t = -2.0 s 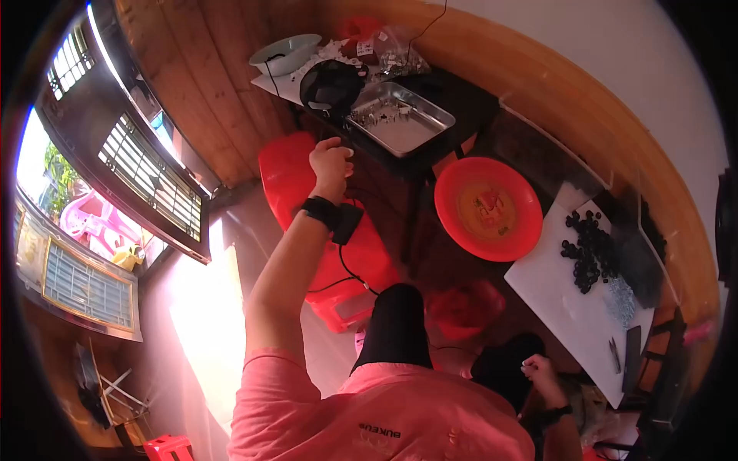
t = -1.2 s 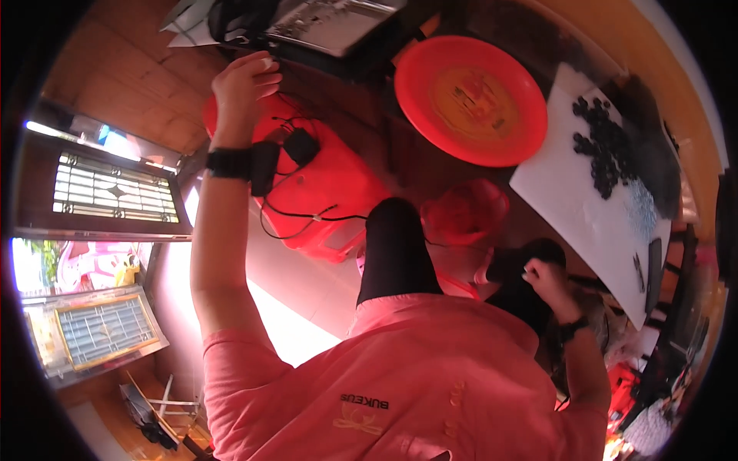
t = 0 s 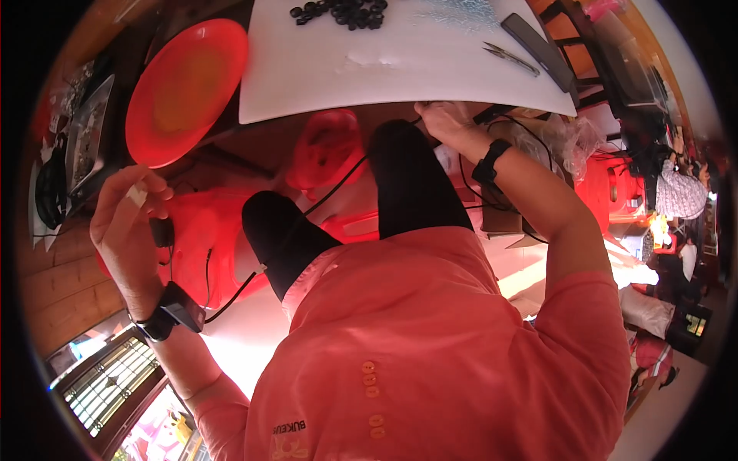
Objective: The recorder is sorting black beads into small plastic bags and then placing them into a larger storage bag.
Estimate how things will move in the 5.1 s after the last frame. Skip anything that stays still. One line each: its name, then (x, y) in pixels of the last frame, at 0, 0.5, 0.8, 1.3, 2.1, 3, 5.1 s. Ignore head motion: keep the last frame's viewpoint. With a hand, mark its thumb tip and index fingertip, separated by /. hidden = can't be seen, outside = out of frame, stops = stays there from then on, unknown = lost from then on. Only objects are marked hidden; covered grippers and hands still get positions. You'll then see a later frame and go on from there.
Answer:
small crumpled clear plastic bag: (528, 144) (528, 144) (528, 144) (531, 155) (548, 149) (534, 149) (538, 189)
black device with bundled cables: hidden hidden hidden (501, 216) (501, 216) (510, 195) (534, 169)
flat dark power bank: hidden hidden hidden hidden hidden (526, 212) (590, 196)
left hand: (132, 191)/(144, 168) (175, 200)/(181, 179) (376, 224)/(390, 209) (482, 188)/(517, 171) (500, 183)/(509, 179) (531, 158)/(540, 142) (535, 185)/(541, 176)
right hand: (426, 112)/(423, 109) (384, 282)/(376, 267) (438, 235)/(444, 228) (530, 191)/(533, 172) (555, 172)/(553, 166) (541, 196)/(544, 183) (560, 215)/(559, 206)

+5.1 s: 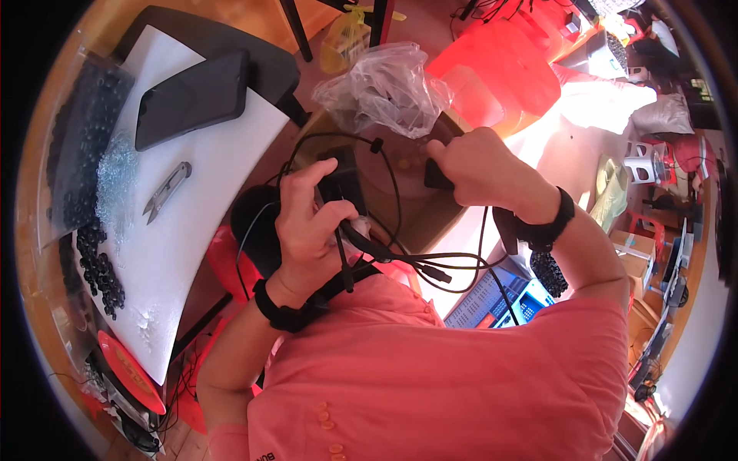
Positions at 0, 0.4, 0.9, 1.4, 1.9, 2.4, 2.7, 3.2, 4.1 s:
small crumpled clear plastic bag: (359, 228) (368, 235) (368, 230) (360, 220) (379, 212) (373, 178) (396, 184) (352, 106) (358, 142)
pale pink plate: (409, 156) (409, 156) (415, 126) (419, 105) (414, 124) (425, 132) stops
black device with bundled cables: (344, 196) (356, 188) (355, 183) (350, 180) (374, 169) (388, 190) stops
flat dark power bank: (439, 174) (405, 207) (407, 194) stops
left hand: (358, 218)/(349, 210) (361, 205)/(358, 196) (359, 200)/(356, 192) (355, 199)/(355, 191) (371, 191)/(375, 176) (354, 162)/(378, 140) (381, 181)/(392, 145) (318, 267)/(328, 252) (148, 298)/(145, 294)
right hand: (453, 177)/(444, 163) (429, 200)/(419, 181) (396, 140)/(390, 116) (464, 93)/(455, 82) (446, 128)/(444, 122) (461, 143)/(463, 128) (397, 194)/(392, 135) (378, 125)/(372, 109) (366, 156)/(362, 135)

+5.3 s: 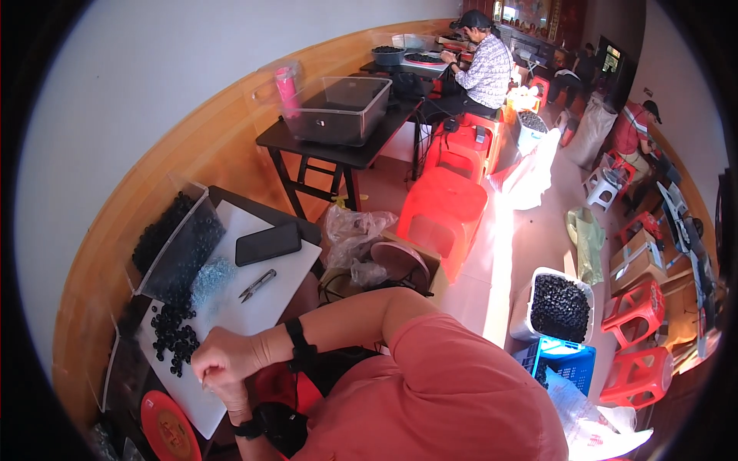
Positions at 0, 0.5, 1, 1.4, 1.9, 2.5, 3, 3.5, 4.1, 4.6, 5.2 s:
clear plastic bin with a few black beads: (125, 369) (125, 369) (125, 369) (125, 369) (125, 369) (125, 369) (125, 369) (125, 369) (125, 369) (112, 356) (91, 361)
left hand: (228, 357)/(221, 350) (227, 355)/(224, 350) (227, 357)/(223, 350) (227, 356)/(222, 349) (228, 357)/(221, 347) (238, 358)/(231, 353) (241, 356)/(234, 353) (242, 352)/(234, 348) (113, 397)/(98, 387) (126, 374)/(119, 374) (96, 384)/(90, 385)
right hand: (210, 384)/(210, 382) (214, 356)/(222, 346) (213, 354)/(223, 347) (213, 354)/(222, 346) (212, 357)/(221, 349) (222, 354)/(234, 350) (226, 349)/(238, 346) (229, 337)/(240, 336) stops

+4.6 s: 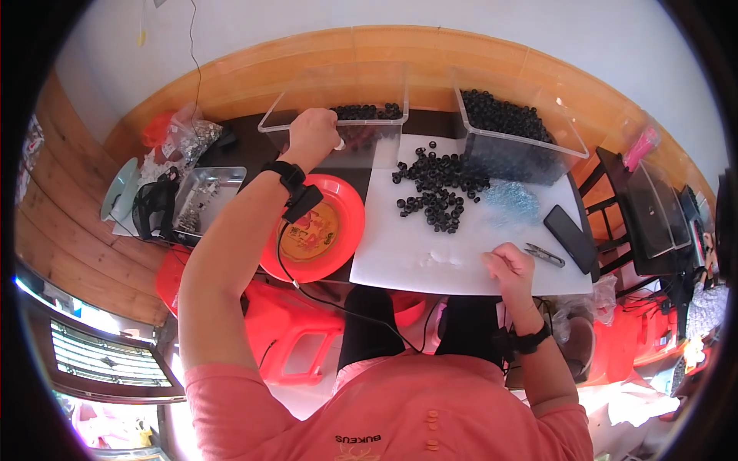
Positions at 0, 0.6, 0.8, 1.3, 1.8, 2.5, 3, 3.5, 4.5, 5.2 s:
red round plate: (314, 229) (314, 229) (314, 229) (314, 229) (314, 229) (234, 192) (296, 220) (312, 218) (314, 228) (314, 228)
clear plastic bin with a few black beads: (343, 115) (325, 93) (328, 92) (339, 110) (340, 116) (333, 130) stops
black smartphone: (570, 239) (570, 239) (570, 239) (570, 239) (570, 239) (570, 239) (570, 239) (565, 227) (579, 227) (441, 326)
left hand: (335, 140)/(328, 132) (299, 109)/(289, 102) (303, 109)/(291, 102) (322, 138)/(308, 130) (315, 151)/(312, 119) (208, 239)/(204, 232) (269, 266)/(271, 260) (291, 271)/(299, 259) (360, 319)/(369, 311) (384, 349)/(387, 336)

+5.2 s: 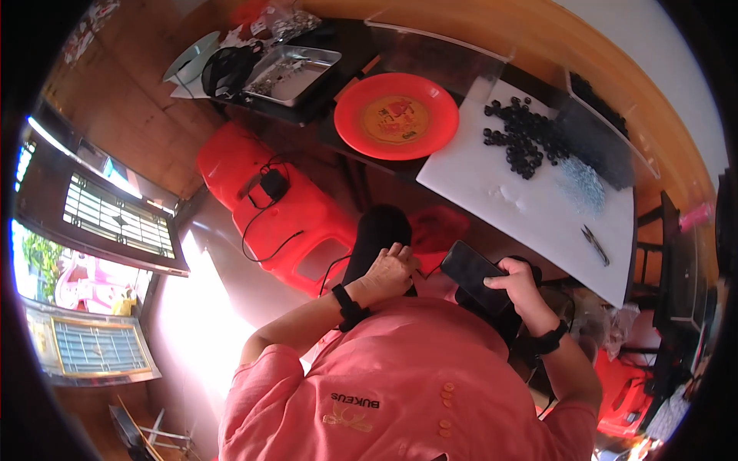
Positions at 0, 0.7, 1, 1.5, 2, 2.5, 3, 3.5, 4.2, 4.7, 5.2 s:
black smartphone: (475, 275) (464, 242) (447, 250) (430, 240) stops
left hand: (407, 280)/(416, 268) (399, 293)/(394, 291) (408, 293)/(404, 284) (404, 266)/(404, 258) (328, 360)/(334, 365) (324, 363)/(327, 364) (313, 297)/(315, 296) (263, 166)/(266, 160) (227, 102)/(230, 105) (253, 101)/(260, 108) (287, 92)/(279, 95)
right hand: (484, 284)/(493, 280) (466, 245)/(468, 235) (450, 251)/(451, 244) (445, 248)/(446, 246) (447, 337)/(439, 329) (413, 334)/(409, 332) (470, 286)/(473, 272) (502, 254)/(510, 244) (512, 261)/(523, 252) stops

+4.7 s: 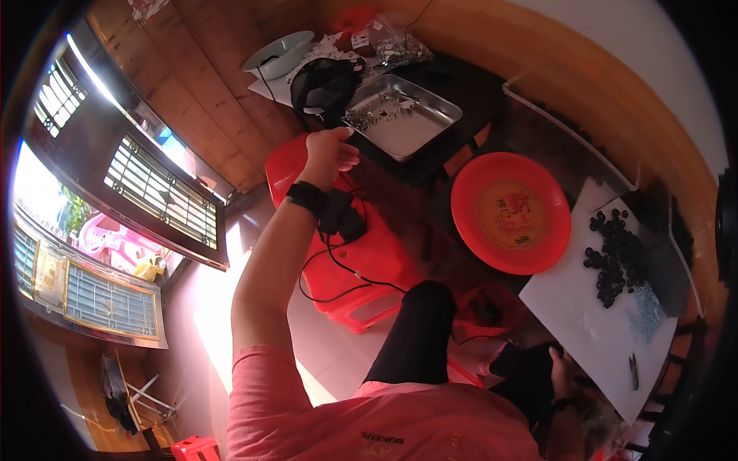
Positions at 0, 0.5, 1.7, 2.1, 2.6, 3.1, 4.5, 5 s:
small black desk fan: (323, 90) (323, 90) (325, 82) (355, 78) (334, 83) stops
rectangular metal tray: (401, 115) (409, 106) (424, 101) stops
left hand: (347, 127)/(351, 134) (388, 128)/(378, 127) (311, 81)/(292, 83) (334, 60)/(340, 64) (326, 84)/(322, 103) (438, 307)/(443, 289) (447, 301)/(447, 279) (453, 305)/(451, 291)
right hand: (553, 349)/(566, 342) (551, 349)/(570, 342) (550, 362)/(567, 352) (551, 374)/(569, 365) (551, 352)/(565, 344) stops

